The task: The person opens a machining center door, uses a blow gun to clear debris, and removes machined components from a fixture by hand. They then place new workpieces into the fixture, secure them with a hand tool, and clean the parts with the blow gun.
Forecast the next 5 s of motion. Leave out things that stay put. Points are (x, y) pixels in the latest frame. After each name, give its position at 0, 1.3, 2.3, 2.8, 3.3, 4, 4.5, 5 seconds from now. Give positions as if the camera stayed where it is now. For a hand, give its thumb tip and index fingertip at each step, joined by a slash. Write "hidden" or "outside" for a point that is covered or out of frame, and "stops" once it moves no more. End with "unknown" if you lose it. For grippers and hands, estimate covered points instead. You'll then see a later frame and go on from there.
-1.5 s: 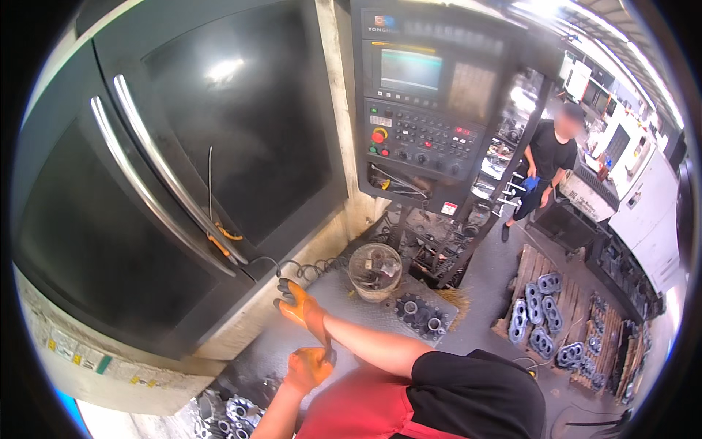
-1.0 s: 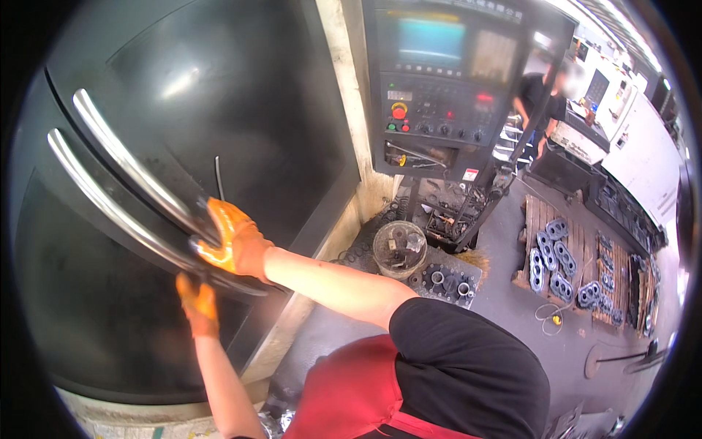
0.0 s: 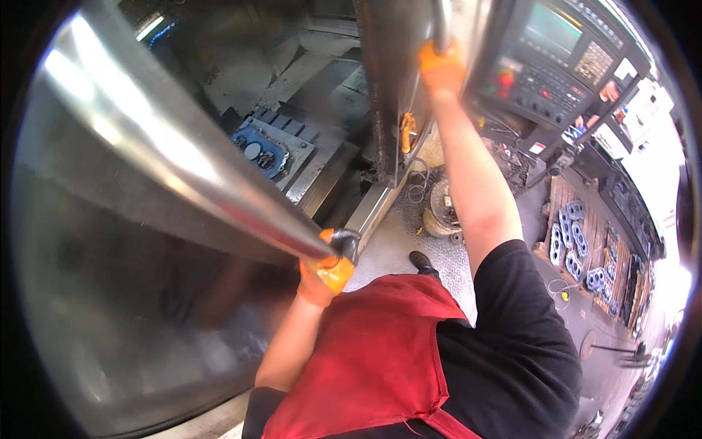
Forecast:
dark sliding machine door with steel handle: (148, 274) (134, 396) (154, 430) (187, 400) (205, 393) (191, 392) (187, 388) (166, 396)
dark sliding machine door with steel handle: (397, 77) (507, 61) stops
orange blow gun with long nozzle: (407, 132) (407, 132) (403, 91) (435, 158) (380, 253) (325, 227) (355, 200) (390, 178)
left hand: (354, 249)/(353, 241) (213, 379)/(196, 408) (184, 422)/(178, 423) (185, 417)/(183, 426) (184, 414)/(181, 425) (187, 403)/(182, 412) (188, 409)/(184, 418) (189, 409)/(185, 428)
right hand: (428, 41)/(448, 37) (249, 348)/(213, 343) (411, 93)/(417, 93) (442, 169)/(446, 163) (396, 252)/(401, 246) (328, 240)/(337, 242) (353, 217)/(360, 223) (387, 191)/(393, 197)

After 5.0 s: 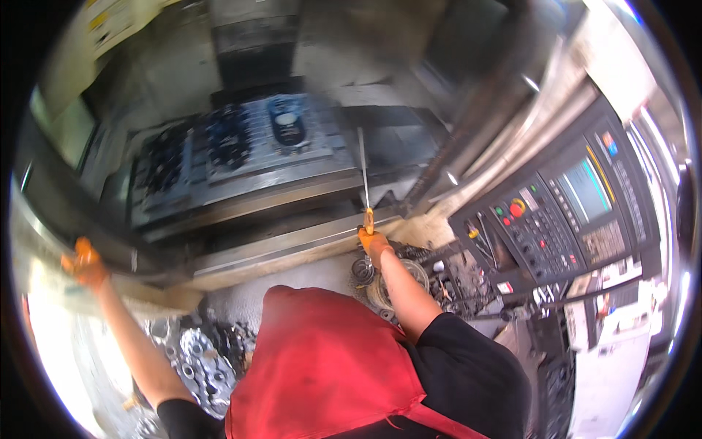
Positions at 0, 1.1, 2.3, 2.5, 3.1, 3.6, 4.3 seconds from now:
dark sliding machine door with steel handle: (77, 219) (108, 311) stops
orange blow gun with long nozzle: (369, 219) (451, 185) (451, 185) (451, 185) hidden hidden hidden
left hand: (82, 243)/(67, 253) (263, 168)/(263, 169) (246, 170)/(234, 168) (217, 169)/(207, 170) (215, 171)/(208, 169) (215, 175)/(207, 172) (219, 182)/(212, 183)
right hand: (359, 227)/(360, 236) (532, 183)/(539, 176) (383, 197)/(387, 193) (383, 196)/(388, 193) (384, 182)/(391, 180) (300, 155)/(305, 152) (255, 131)/(255, 123)

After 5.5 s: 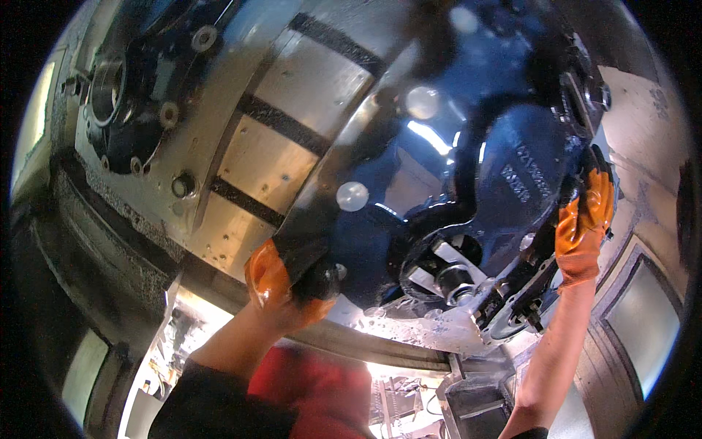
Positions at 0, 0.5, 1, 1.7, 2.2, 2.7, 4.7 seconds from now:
left hand: (337, 265)/(325, 235) (301, 262)/(274, 219) (291, 258)/(269, 241) (258, 261)/(227, 234) (295, 268)/(273, 237) (318, 280)/(290, 242) (261, 216)/(231, 193)
right hand: (573, 200)/(591, 170) (569, 254)/(595, 232) (540, 312)/(557, 294) (538, 313)/(546, 293) (537, 313)/(547, 294) (534, 315)/(545, 296) (440, 353)/(474, 348)

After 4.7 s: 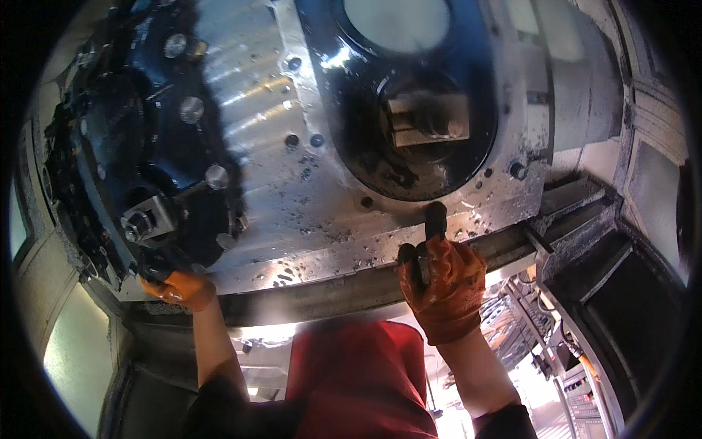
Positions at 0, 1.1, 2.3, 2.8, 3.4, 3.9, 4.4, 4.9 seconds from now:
left hand: (173, 257)/(147, 260) (238, 240)/(236, 233) (451, 346)/(449, 341) (458, 365)/(460, 357) (396, 327)/(396, 320) (448, 355)/(448, 350) (488, 336)/(491, 329) (516, 305)/(516, 296)
right hand: (409, 262)/(432, 234) (451, 353)/(452, 347) (381, 385)/(377, 380) (398, 399)/(389, 396) (380, 363)/(379, 360) (403, 371)/(399, 369) (457, 353)/(454, 351) (496, 324)/(496, 322)

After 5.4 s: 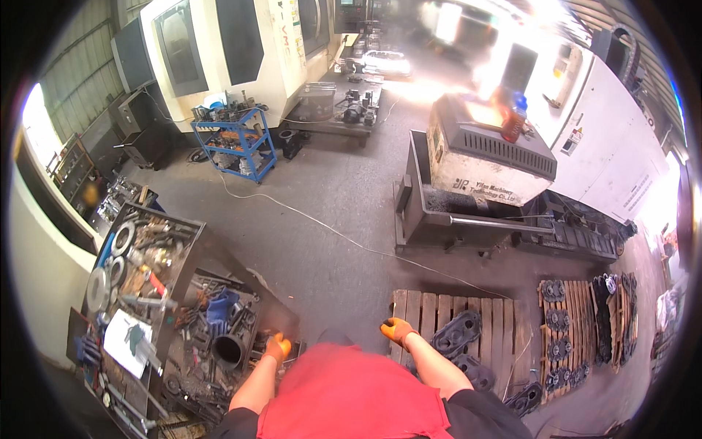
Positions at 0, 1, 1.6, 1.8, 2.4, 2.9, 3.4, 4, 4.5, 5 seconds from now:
left hand: (287, 342)/(285, 338) (295, 188)/(293, 188) (332, 142)/(330, 145) (341, 124)/(340, 125) (364, 115)/(362, 117) (382, 104)/(380, 107) (401, 72)/(401, 73) (407, 77)/(406, 79) (417, 56)/(416, 58) (420, 64)/(419, 65)
right hand: (382, 327)/(387, 322) (392, 186)/(397, 191) (402, 128)/(406, 133) (422, 145)/(424, 150) (435, 126)/(438, 129) (439, 97)/(441, 101) (446, 99)/(447, 103) (446, 71)/(447, 74) (451, 77)/(453, 80) (455, 71)/(455, 74)

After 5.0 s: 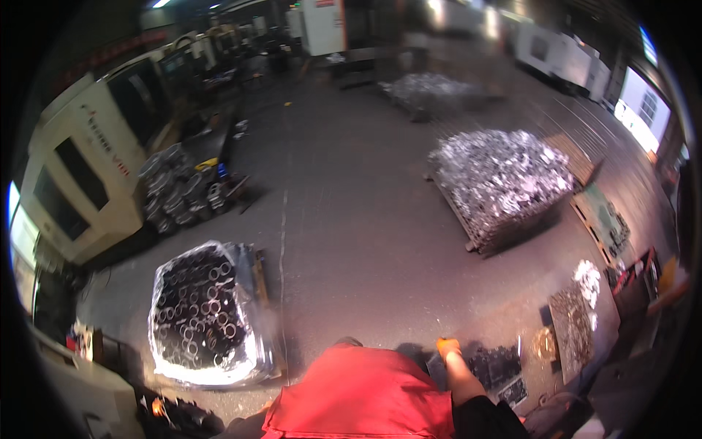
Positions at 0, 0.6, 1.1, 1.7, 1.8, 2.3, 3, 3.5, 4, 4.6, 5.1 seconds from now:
left hand: (291, 381)/(292, 382) (389, 189)/(389, 189) (493, 166)/(498, 159) (553, 191)/(552, 190) (563, 196)/(562, 196) (607, 231)/(609, 233) (600, 232)/(596, 232) (618, 254)/(616, 255) (614, 266)/(611, 266) (624, 277)/(621, 276) (644, 306)/(643, 305)
right hand: (438, 342)/(441, 346) (471, 335)/(471, 344) (485, 316)/(481, 324) (560, 276)/(555, 283) (557, 291)/(550, 297) (567, 301)/(560, 303) (614, 321)/(608, 326) (612, 337)/(607, 337) (630, 326)/(626, 327) (614, 360)/(610, 363) (616, 365)/(608, 366)

